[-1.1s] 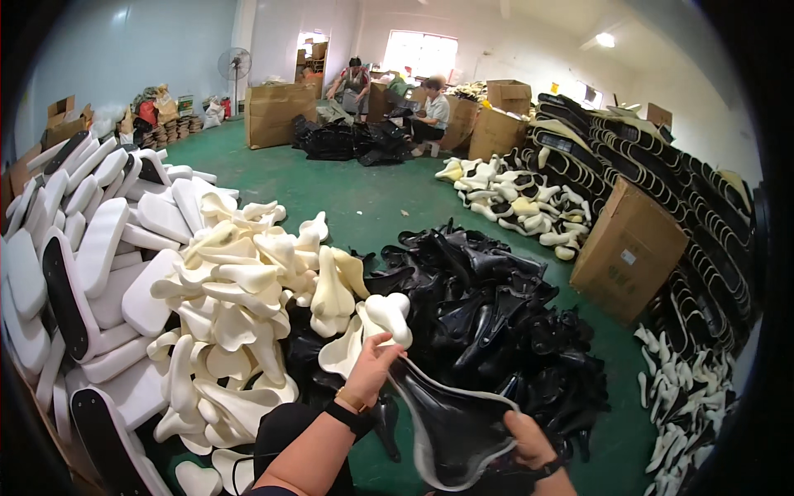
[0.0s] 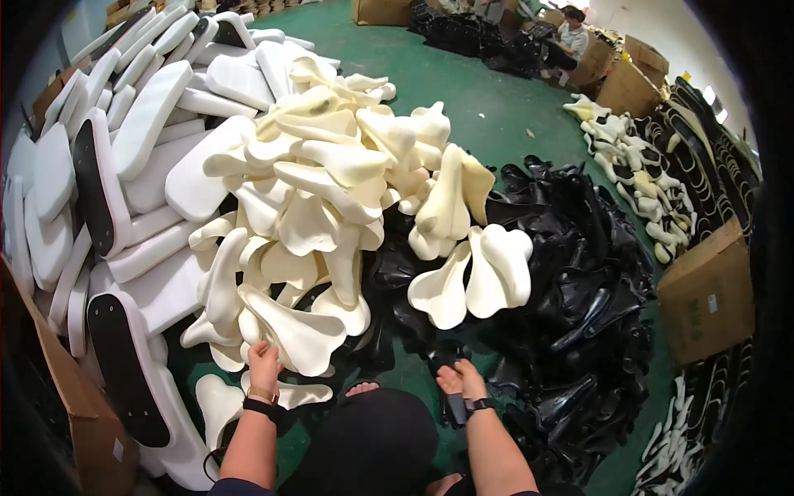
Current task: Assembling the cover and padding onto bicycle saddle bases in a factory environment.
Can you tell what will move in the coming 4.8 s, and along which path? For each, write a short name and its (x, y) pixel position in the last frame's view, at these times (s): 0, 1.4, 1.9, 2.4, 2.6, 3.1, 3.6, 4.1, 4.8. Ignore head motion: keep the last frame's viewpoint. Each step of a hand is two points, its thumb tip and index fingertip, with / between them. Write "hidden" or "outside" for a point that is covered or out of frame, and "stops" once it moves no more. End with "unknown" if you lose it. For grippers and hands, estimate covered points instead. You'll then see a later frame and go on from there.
cream foam saddle padding: (295, 335) (339, 267) (538, 430) (533, 387) (522, 390) (480, 427) (488, 385) (491, 421) (492, 439)
black plastic saddle base: (447, 362) (626, 398) (607, 425) (534, 446) (513, 450) (546, 434) (579, 415) (537, 434) (529, 432)
left hand: (275, 344)/(269, 341) (316, 252)/(293, 235) (532, 455)/(553, 398) (513, 430)/(522, 416) (515, 411)/(523, 393) (512, 389)/(509, 356) (479, 330)/(476, 311) (512, 356)/(531, 355) (519, 367)/(540, 367)
right hand: (460, 363)/(463, 359) (631, 420)/(626, 410) (625, 435)/(620, 418) (570, 444)/(565, 432) (551, 446)/(548, 433) (577, 432)/(575, 421) (603, 427)/(595, 414) (572, 442)/(576, 430) (569, 443)/(573, 433)

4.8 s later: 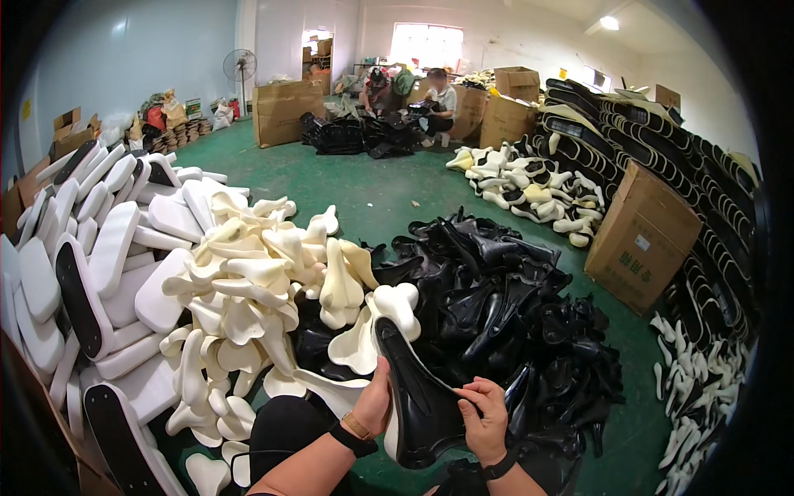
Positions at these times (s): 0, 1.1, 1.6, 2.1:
left hand: (382, 356)/(413, 358) (418, 380)/(408, 362) (410, 387)/(407, 371) (399, 382)/(399, 366)

